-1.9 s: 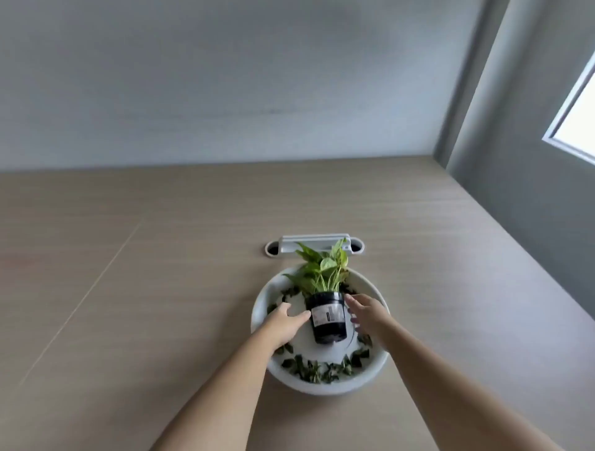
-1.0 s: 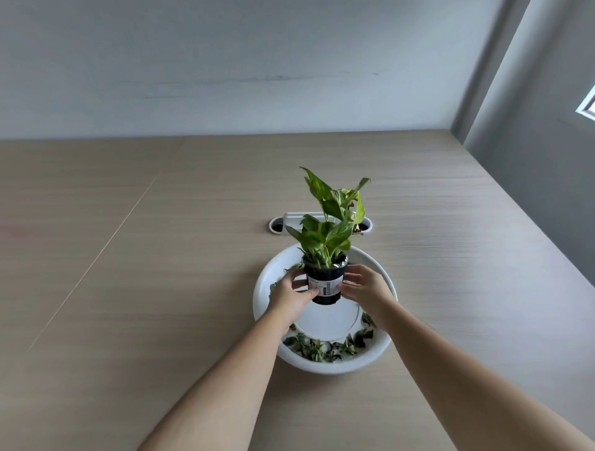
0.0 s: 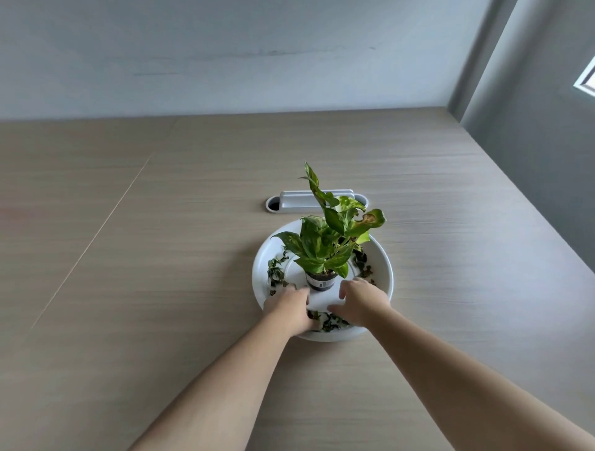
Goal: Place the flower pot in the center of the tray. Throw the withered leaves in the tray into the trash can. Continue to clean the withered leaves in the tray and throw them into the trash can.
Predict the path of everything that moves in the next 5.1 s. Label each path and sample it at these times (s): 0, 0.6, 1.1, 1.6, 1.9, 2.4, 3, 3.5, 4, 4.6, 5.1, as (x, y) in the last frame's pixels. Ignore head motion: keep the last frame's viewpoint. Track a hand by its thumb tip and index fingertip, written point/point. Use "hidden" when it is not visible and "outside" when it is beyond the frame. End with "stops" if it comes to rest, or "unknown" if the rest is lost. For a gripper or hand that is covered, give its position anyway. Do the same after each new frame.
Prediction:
bunch of withered leaves: (314, 318) (308, 316) (331, 306) outside outside outside hidden hidden hidden hidden hidden
bunch of withered leaves: (337, 321) (333, 319) (365, 295) outside outside outside hidden hidden hidden hidden hidden
small pinch of withered leaves: hidden hidden (319, 323) (319, 323) (319, 323) (319, 323) (319, 323) (319, 323) (319, 323) (312, 315) (307, 320)
left hand: (319, 323)/(307, 303) (303, 314)/(313, 314) (333, 304)/(334, 300) outside outside outside outside (560, 406)/(538, 394) (328, 324)/(318, 312) (300, 311)/(311, 312) (312, 323)/(304, 314)
right hand: (330, 306)/(343, 296) (345, 316)/(334, 319) (368, 301)/(369, 296) outside outside outside outside outside (374, 315)/(367, 308) (330, 312)/(345, 297) (336, 315)/(339, 315)

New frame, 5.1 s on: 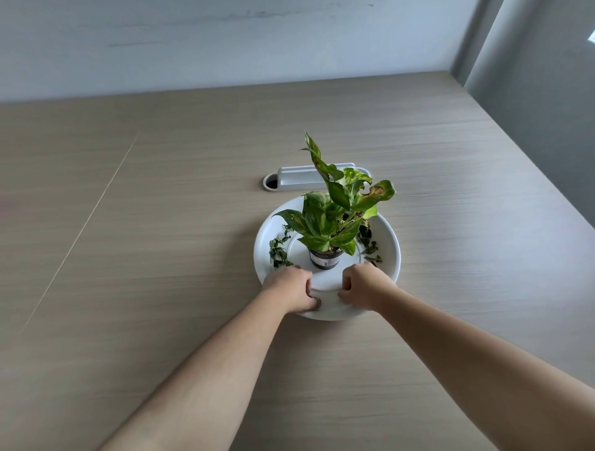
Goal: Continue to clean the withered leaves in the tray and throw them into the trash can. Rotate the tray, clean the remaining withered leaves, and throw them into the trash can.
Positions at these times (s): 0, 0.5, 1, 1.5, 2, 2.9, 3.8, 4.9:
small pinch of withered leaves: (313, 299) (318, 299) (311, 287) (414, 313) outside hidden hidden hidden
small pinch of withered leaves: (342, 292) (348, 291) (349, 283) (466, 314) outside hidden hidden hidden
left hand: (318, 302)/(309, 293) (312, 299)/(318, 292) (310, 288)/(313, 286) (412, 316)/(417, 313) outside outside (400, 356)/(406, 352) (276, 295)/(284, 286)
right hand: (343, 293)/(346, 292) (353, 300)/(346, 292) (355, 286)/(348, 283) (472, 319)/(470, 317) outside outside (566, 410)/(547, 407) (344, 332)/(330, 312)

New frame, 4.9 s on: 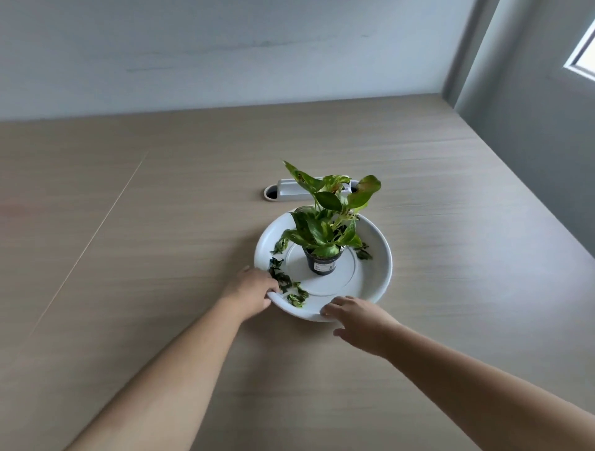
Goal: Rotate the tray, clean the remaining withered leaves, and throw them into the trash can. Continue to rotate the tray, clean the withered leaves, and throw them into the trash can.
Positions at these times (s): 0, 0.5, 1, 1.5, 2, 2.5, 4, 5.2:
bunch of withered leaves: (283, 281) (283, 281) (283, 281) (303, 299) (288, 287) (515, 359) hidden hidden
bunch of withered leaves: (297, 298) (297, 298) (297, 298) (315, 298) (320, 293) outside hidden hidden
left hand: (272, 295)/(280, 288) (287, 312)/(286, 299) (309, 307)/(297, 291) (295, 297)/(301, 297) (283, 283)/(290, 282) (494, 347)/(507, 350) outside (278, 314)/(280, 299)
right hand: (335, 329)/(322, 311) (349, 319)/(332, 300) (321, 306)/(310, 287) (326, 301)/(317, 303) (340, 293)/(331, 292) (581, 382)/(563, 374) outside (344, 328)/(334, 314)

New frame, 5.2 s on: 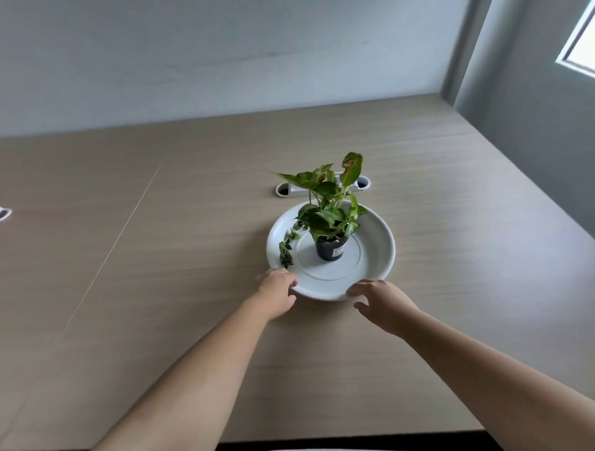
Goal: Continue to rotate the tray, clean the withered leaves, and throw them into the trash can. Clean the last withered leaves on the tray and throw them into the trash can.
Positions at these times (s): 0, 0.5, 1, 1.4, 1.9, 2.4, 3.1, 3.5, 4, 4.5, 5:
bunch of withered leaves: (294, 232) (294, 232) (294, 232) (294, 232) (294, 232) (337, 280) (350, 267) outside outside outside hidden
bunch of withered leaves: (285, 255) (285, 255) (285, 255) (285, 255) (285, 255) (345, 292) (381, 270) outside outside outside hidden
left hand: (296, 294)/(296, 281) (314, 304)/(317, 286) (312, 301)/(312, 288) (308, 299)/(305, 288) (334, 290)/(331, 280) (323, 289)/(332, 288) (348, 278)/(350, 273) outside outside outside outside
right hand: (357, 303)/(347, 292) (379, 283)/(365, 273) (389, 274)/(373, 270) (370, 300)/(361, 293) (350, 287)/(349, 278) (354, 284)/(344, 287) (396, 267)/(385, 268) outside outside outside outside

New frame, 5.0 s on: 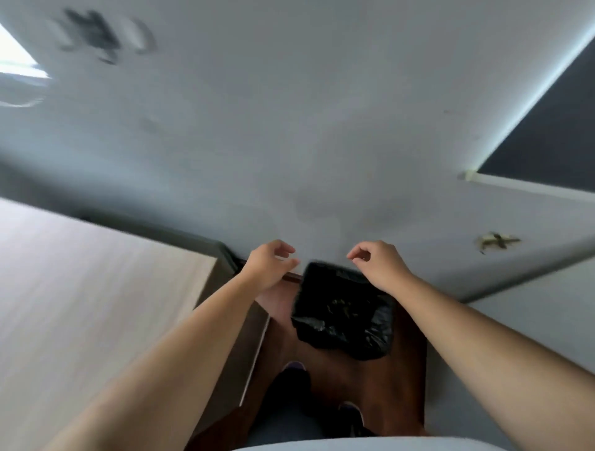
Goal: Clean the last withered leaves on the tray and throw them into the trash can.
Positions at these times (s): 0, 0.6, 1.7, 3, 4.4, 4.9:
bunch of withered leaves: outside outside outside outside (193, 313) (328, 292)
bunch of withered leaves: outside outside outside outside (241, 298) (371, 308)
left hand: (298, 259)/(294, 252) outside outside outside (180, 327)/(182, 321) (322, 293)/(323, 290)
right hand: (357, 259)/(349, 260) outside outside outside (247, 300)/(238, 302) (382, 307)/(373, 307)

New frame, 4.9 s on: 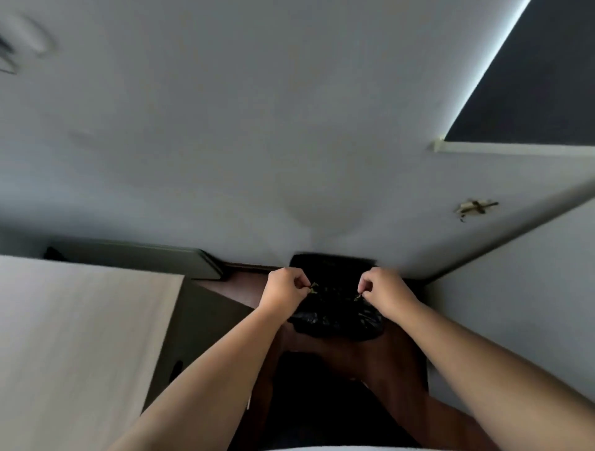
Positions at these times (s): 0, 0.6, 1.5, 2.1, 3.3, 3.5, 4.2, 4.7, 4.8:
small pinch of withered leaves: outside outside outside outside outside outside (274, 331) (316, 285) hidden
small pinch of withered leaves: hidden hidden outside outside outside outside (340, 307) (353, 290) hidden
left hand: (305, 290)/(306, 287) (311, 272)/(310, 268) outside outside outside outside (263, 332)/(270, 330) (311, 296)/(309, 280) (305, 297)/(303, 283)
right hand: (368, 294)/(359, 296) (368, 279)/(360, 279) outside outside outside outside (345, 309)/(340, 311) (358, 303)/(356, 292) (360, 305)/(355, 298)

